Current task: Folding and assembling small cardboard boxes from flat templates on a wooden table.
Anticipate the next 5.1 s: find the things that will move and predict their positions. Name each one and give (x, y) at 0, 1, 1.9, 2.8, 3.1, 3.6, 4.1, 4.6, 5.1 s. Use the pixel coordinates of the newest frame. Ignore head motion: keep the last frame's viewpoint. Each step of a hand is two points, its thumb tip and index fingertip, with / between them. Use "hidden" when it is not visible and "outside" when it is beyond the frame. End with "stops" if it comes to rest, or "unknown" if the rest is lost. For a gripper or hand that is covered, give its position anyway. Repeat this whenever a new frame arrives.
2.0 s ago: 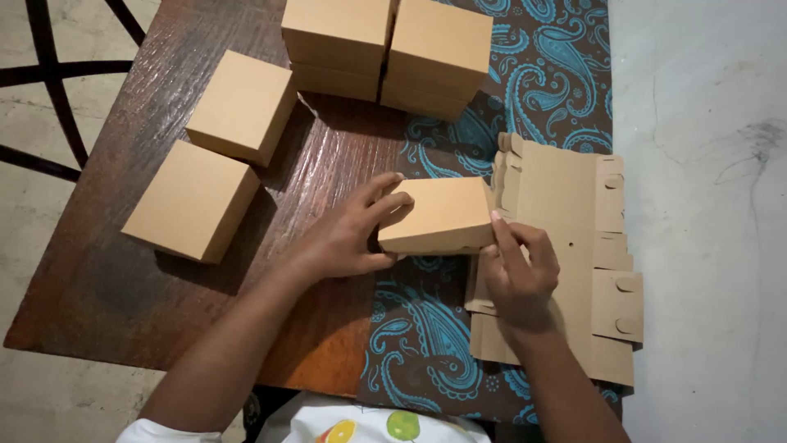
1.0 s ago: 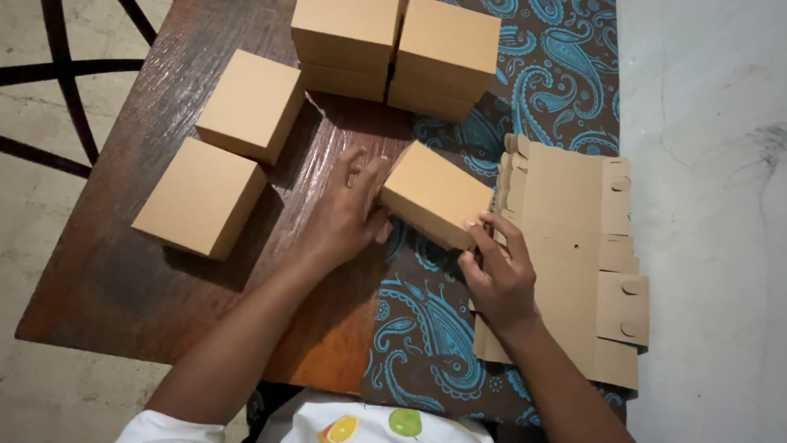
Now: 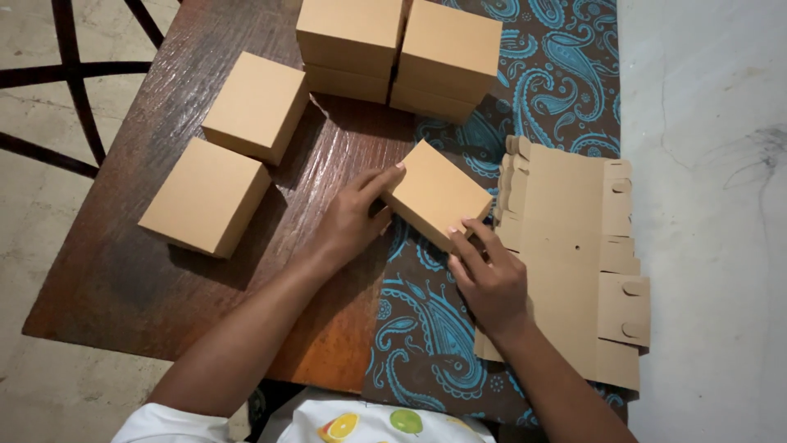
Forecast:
assembled brown cardboard box: (437, 193) (427, 204) (433, 206) (235, 76) (249, 82) stops
left hand: (390, 215)/(402, 170) (384, 198)/(377, 162) (396, 261)/(417, 190) (255, 127)/(202, 76) (273, 131)/(226, 82) (285, 139)/(201, 66) (444, 267)/(442, 249) (461, 246)/(453, 247) (460, 249)/(455, 244)
right hand: (457, 247)/(451, 233) (475, 239)/(476, 223) (487, 229)/(485, 216) (498, 224)/(497, 208) (497, 224)/(497, 206) (497, 226)/(500, 205) (470, 261)/(478, 248) (474, 274)/(478, 246) (485, 277)/(485, 248)

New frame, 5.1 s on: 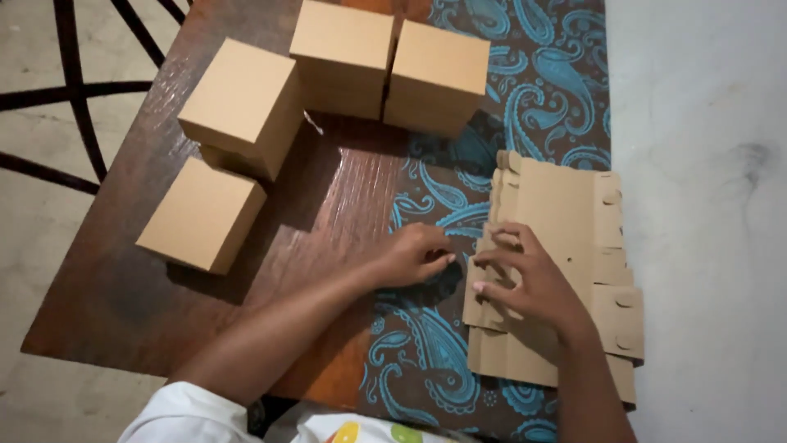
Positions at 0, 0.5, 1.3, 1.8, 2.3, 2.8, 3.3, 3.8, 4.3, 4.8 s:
die-cut cardboard box template: (561, 267) (561, 267) (561, 267) (561, 267) (559, 264) (559, 263) (556, 265) (560, 267) (617, 284) (603, 296)
left hand: (452, 263)/(447, 258) (451, 262)/(442, 261) (460, 286)/(476, 275) (458, 288)/(481, 272) (458, 297)/(486, 271) (459, 283)/(489, 265) (458, 284)/(484, 270) (458, 293)/(485, 276) (456, 295)/(478, 280) (455, 293)/(475, 280)
right hand: (478, 291)/(477, 262) (485, 288)/(481, 256) (477, 287)/(486, 260) (480, 281)/(488, 259) (495, 279)/(493, 257) (497, 280)/(501, 251) (493, 280)/(487, 252) (521, 285)/(528, 267) (625, 278)/(629, 262) (594, 317)/(581, 308)

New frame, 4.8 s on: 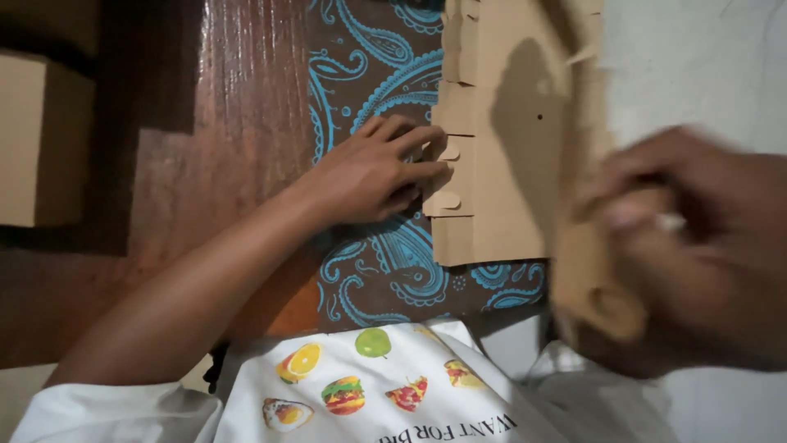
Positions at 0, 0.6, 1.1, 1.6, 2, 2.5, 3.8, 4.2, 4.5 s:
die-cut cardboard box template: (584, 166) (381, 179) (322, 197) (359, 164) (352, 170) (356, 183) (362, 152) (359, 128) (366, 141)
left hand: (417, 190)/(440, 171) (241, 36)/(306, 14) (270, 55)/outside (265, 44)/outside outside/(298, 16) (305, 35)/(306, 17) (295, 21)/(301, 27) (273, 1)/(281, 5) (293, 12)/(302, 18)
right hand: (610, 212)/(591, 201) (327, 250)/(379, 269) (257, 282)/(227, 220) outside (430, 25)/(411, 10) (415, 37)/(409, 21) outside/(481, 3) (449, 32)/(449, 26) (441, 47)/(441, 54)

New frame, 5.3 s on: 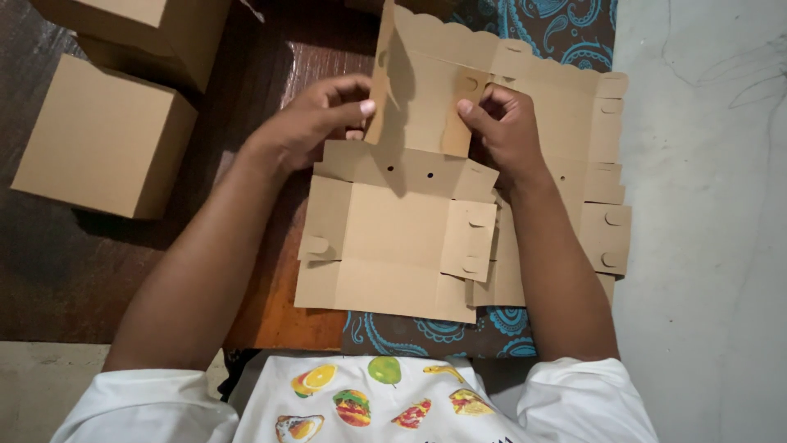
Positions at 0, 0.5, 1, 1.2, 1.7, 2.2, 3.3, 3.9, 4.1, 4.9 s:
die-cut cardboard box template: (408, 180) (405, 192) (405, 194) (403, 183) (415, 141) (411, 138) (415, 151) (421, 149) (419, 134) (414, 120)
left hand: (376, 111)/(384, 100) (381, 103)/(363, 127) (383, 106)/(364, 133) (384, 122)/(364, 140) (368, 116)/(399, 103) (380, 118)/(359, 140) (395, 128)/(360, 157) (378, 179)/(381, 190) (380, 158)/(379, 170) (368, 135)/(344, 155)
right hand: (458, 103)/(471, 120) (452, 116)/(453, 121) (465, 100)/(473, 130) (464, 94)/(473, 132) (472, 99)/(484, 114) (489, 121)/(465, 91) (453, 143)/(475, 159) (475, 117)/(486, 140) (473, 147)/(468, 126) (450, 147)/(460, 158)

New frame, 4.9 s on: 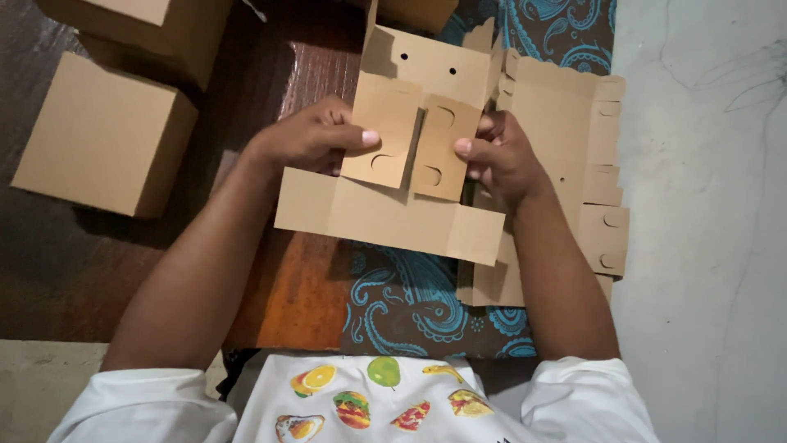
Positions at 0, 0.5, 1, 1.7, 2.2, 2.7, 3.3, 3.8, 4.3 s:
die-cut cardboard box template: (416, 121) (434, 134) (409, 156) (416, 145) (416, 146) (420, 142) (426, 142) stops
left hand: (370, 134)/(346, 154) (331, 132)/(389, 145) (358, 179)/(350, 115) (318, 132)/(330, 142) (313, 148)/(320, 158) (317, 145)/(329, 153) (317, 114)/(368, 139) (356, 216)/(392, 169) (387, 234)/(373, 265)
right hand: (451, 147)/(461, 158) (496, 125)/(483, 105) (473, 206)/(508, 117) (519, 222)/(485, 202) (499, 238)/(473, 223) (527, 235)/(487, 215) (463, 236)/(447, 212) (467, 231)/(465, 220) (451, 235)/(454, 237)

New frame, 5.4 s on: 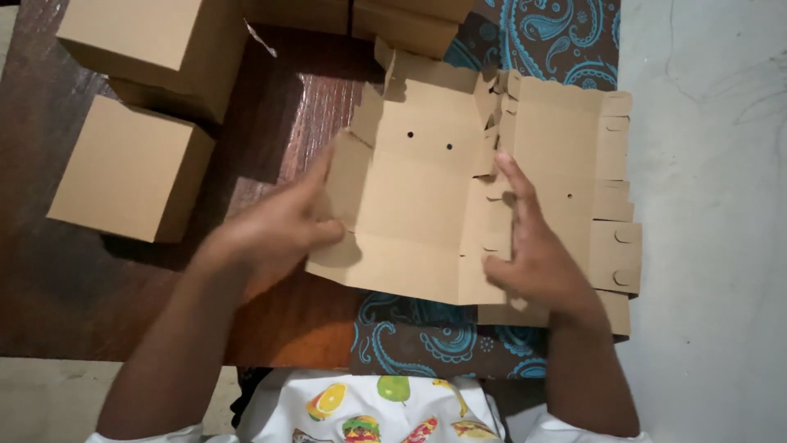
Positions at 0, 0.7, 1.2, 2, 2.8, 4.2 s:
die-cut cardboard box template: (424, 172) (392, 202) (391, 199) (386, 202) (386, 206) (384, 233)
left hand: (347, 230)/(328, 148) (374, 237)/(378, 172) (379, 216)/(369, 151) (409, 205)/(390, 128) (408, 209)/(379, 125) (385, 207)/(405, 181)
right hand: (484, 271)/(500, 153) (420, 242)/(410, 196) (420, 232)/(421, 172) (395, 161)/(417, 60) (402, 149)/(405, 103) (382, 263)/(388, 205)

